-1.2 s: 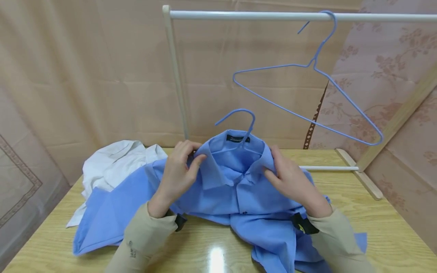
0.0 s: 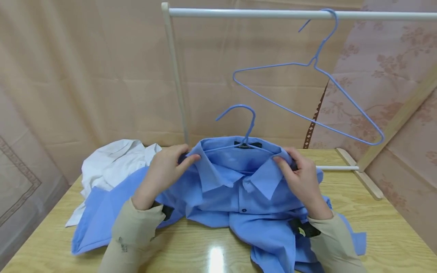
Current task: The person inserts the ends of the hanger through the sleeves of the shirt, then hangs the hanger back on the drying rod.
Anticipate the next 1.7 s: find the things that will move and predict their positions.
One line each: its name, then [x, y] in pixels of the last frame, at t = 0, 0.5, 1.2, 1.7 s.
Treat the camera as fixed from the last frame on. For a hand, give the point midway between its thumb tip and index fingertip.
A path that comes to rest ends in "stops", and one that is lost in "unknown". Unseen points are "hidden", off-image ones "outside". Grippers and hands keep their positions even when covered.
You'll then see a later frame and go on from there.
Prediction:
blue wire hanger: [245, 144] [236, 133] [231, 131] [238, 125]
left hand: [195, 158] [188, 152] [186, 149] [184, 145]
right hand: [276, 155] [286, 156] [290, 157] [306, 157]

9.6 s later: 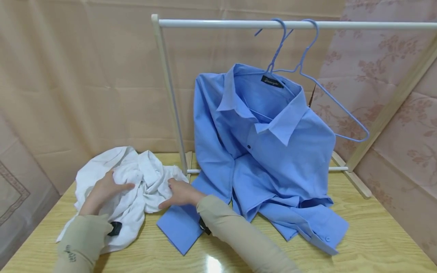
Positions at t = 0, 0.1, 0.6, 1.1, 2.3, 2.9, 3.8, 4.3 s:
white collared shirt: [128, 196] [128, 197] [130, 195] [131, 188] [150, 190] hidden [202, 209] [203, 214]
left hand: [124, 178] [124, 179] [126, 173] [131, 166] [147, 170] [170, 184] [204, 195] [201, 198]
right hand: [164, 193] [165, 192] [166, 189] [167, 173] [176, 170] [194, 165] [217, 184] [213, 189]

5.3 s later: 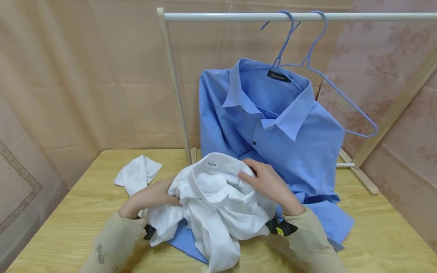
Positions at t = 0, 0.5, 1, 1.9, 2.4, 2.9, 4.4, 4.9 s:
white collared shirt: [212, 206] [215, 205] [218, 201] [216, 199] [215, 195] [216, 184] [216, 190] [216, 194]
left hand: [186, 189] [202, 177] [205, 162] [200, 168] [189, 176] [167, 143] [190, 149] [191, 153]
right hand: [238, 172] [250, 155] [259, 151] [261, 147] [273, 149] [274, 144] [265, 150] [262, 149]

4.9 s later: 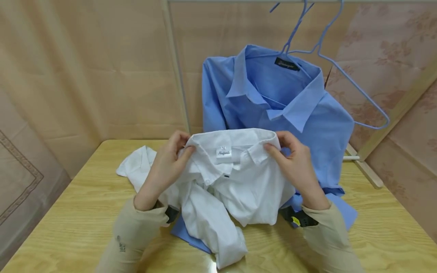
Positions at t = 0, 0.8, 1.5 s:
right hand: [268, 141] [323, 99] [336, 57]

